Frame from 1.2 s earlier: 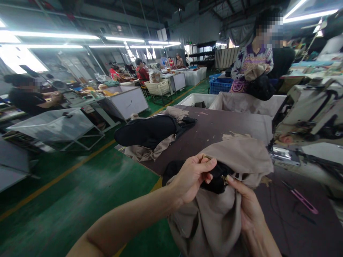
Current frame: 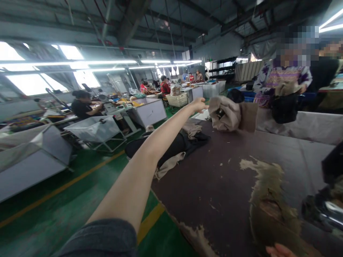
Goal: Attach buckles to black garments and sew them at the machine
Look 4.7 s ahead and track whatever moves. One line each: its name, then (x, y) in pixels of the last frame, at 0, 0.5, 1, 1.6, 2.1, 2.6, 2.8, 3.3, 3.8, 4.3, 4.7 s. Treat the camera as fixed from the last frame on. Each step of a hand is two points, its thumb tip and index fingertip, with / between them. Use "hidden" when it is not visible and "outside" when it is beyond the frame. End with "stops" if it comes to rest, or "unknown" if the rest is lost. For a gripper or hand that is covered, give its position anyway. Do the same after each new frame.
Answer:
black garment with beige lining turned outward: (225, 114) (220, 119) stops
black garment with beige lining and brass studs: (161, 145) (158, 146) (156, 119) (220, 204) (218, 204) (218, 203) (217, 204) (208, 203) (206, 213) (236, 245) outside
left hand: (212, 104)/(208, 103) (175, 135)/(173, 131) (177, 96)/(179, 92) outside (280, 245)/(279, 226) (276, 231)/(272, 222) (281, 215)/(271, 211) (235, 234)/(239, 218) (247, 238)/(237, 222) (243, 208)/(234, 207) (241, 239)/(237, 239)

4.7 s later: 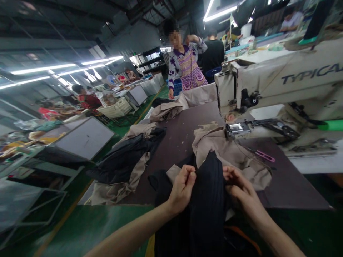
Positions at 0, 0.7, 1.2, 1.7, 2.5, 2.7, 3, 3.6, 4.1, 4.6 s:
black garment with beige lining and brass studs: (206, 187) (215, 181) (217, 184) (216, 181) (220, 165) (222, 168) (215, 180) (214, 182) stops
left hand: (194, 172)/(195, 175) (216, 176)/(217, 169) (232, 182)/(218, 167) (222, 175)/(215, 169) (222, 181)/(228, 175) (227, 183)/(222, 176) (229, 180)/(230, 175) (225, 176)/(224, 164) (224, 184)/(225, 179) (221, 170)/(221, 168)
right hand: (224, 185)/(222, 171) (218, 181)/(223, 176) (219, 180)/(226, 178) (217, 177)/(224, 178) unknown

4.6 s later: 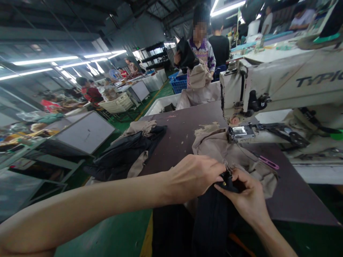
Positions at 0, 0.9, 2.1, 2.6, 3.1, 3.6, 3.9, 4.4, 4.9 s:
black garment with beige lining and brass studs: (213, 193) (212, 196) (213, 195) (218, 194) (219, 194) (217, 193) (218, 192) (218, 188) (219, 189)
left hand: (222, 180)/(222, 176) (221, 180)/(220, 169) (213, 190)/(221, 190) (223, 189)/(223, 189) (221, 189)/(221, 190) (221, 188)/(221, 189) (220, 188)/(219, 189) (206, 184)/(206, 187) (208, 190)/(209, 192)
right hand: (218, 184)/(231, 188) (228, 189)/(230, 173) (237, 208)/(244, 208) (249, 193)/(249, 210) (241, 198)/(243, 199) (242, 195)/(238, 194) (245, 193)/(241, 199) (246, 198)/(244, 193) (242, 196)/(236, 188)

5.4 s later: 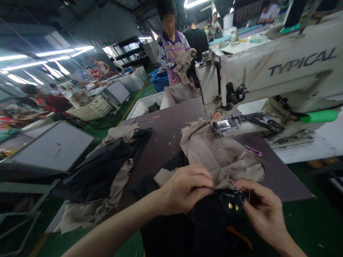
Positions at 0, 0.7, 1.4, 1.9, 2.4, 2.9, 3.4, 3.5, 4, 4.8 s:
black garment with beige lining and brass studs: (208, 191) (208, 191) (207, 195) (208, 198) (189, 203) (196, 208) (205, 198) (205, 197) (205, 195) (206, 192)
left hand: (211, 192)/(217, 192) (214, 194)/(211, 197) (218, 205)/(224, 200) (225, 224)/(210, 191) (199, 231)/(190, 209) (216, 221)/(205, 184) (213, 193)/(226, 182) (213, 192)/(226, 185) (208, 194)/(215, 189) (213, 197)/(210, 194)
right hand: (235, 193)/(232, 188) (230, 197)/(235, 199) (242, 207)/(237, 205) (235, 183)/(235, 182) (196, 134)/(191, 135) (222, 186)/(221, 185) (239, 221)/(233, 209) (239, 216)/(235, 206) (242, 215)/(236, 211) (244, 211)/(238, 208)

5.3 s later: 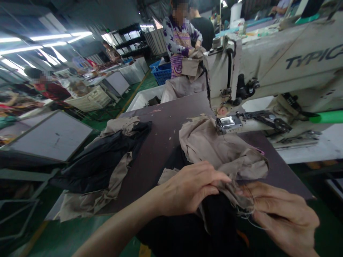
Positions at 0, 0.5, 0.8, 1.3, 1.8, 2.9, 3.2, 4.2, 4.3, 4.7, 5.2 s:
left hand: (217, 190)/(226, 188) (212, 188)/(219, 190) (216, 184)/(220, 187) (227, 191)/(209, 188) (227, 188)/(209, 190) (224, 176)/(228, 169) (224, 172)/(222, 168) (221, 165)/(217, 170) (221, 165)/(217, 170) (221, 168)/(215, 171) (219, 177)/(216, 180)
right hand: (248, 208)/(244, 206) (243, 202)/(245, 203) (234, 195)/(246, 190) (232, 173)/(232, 172) (226, 184)/(227, 184) (225, 181)/(229, 179) (223, 179)/(225, 174) (219, 185)/(222, 180) (222, 182)/(222, 180) (220, 177)/(226, 181) (216, 188)/(226, 185)

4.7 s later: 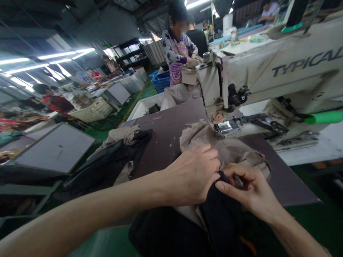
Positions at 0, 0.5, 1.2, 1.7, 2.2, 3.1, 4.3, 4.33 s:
left hand: (219, 176)/(213, 178) (218, 185)/(215, 188) (215, 193)/(217, 191) (219, 203)/(219, 197) (222, 195)/(219, 192) (227, 195)/(219, 186) (229, 209)/(224, 190) (231, 212)/(224, 190)
right hand: (219, 184)/(226, 188) (216, 197)/(226, 192) (227, 188)/(229, 177) (234, 191)/(250, 195) (233, 189)/(250, 196) (235, 189)/(254, 203) (243, 200)/(244, 198) (243, 200)/(244, 197)

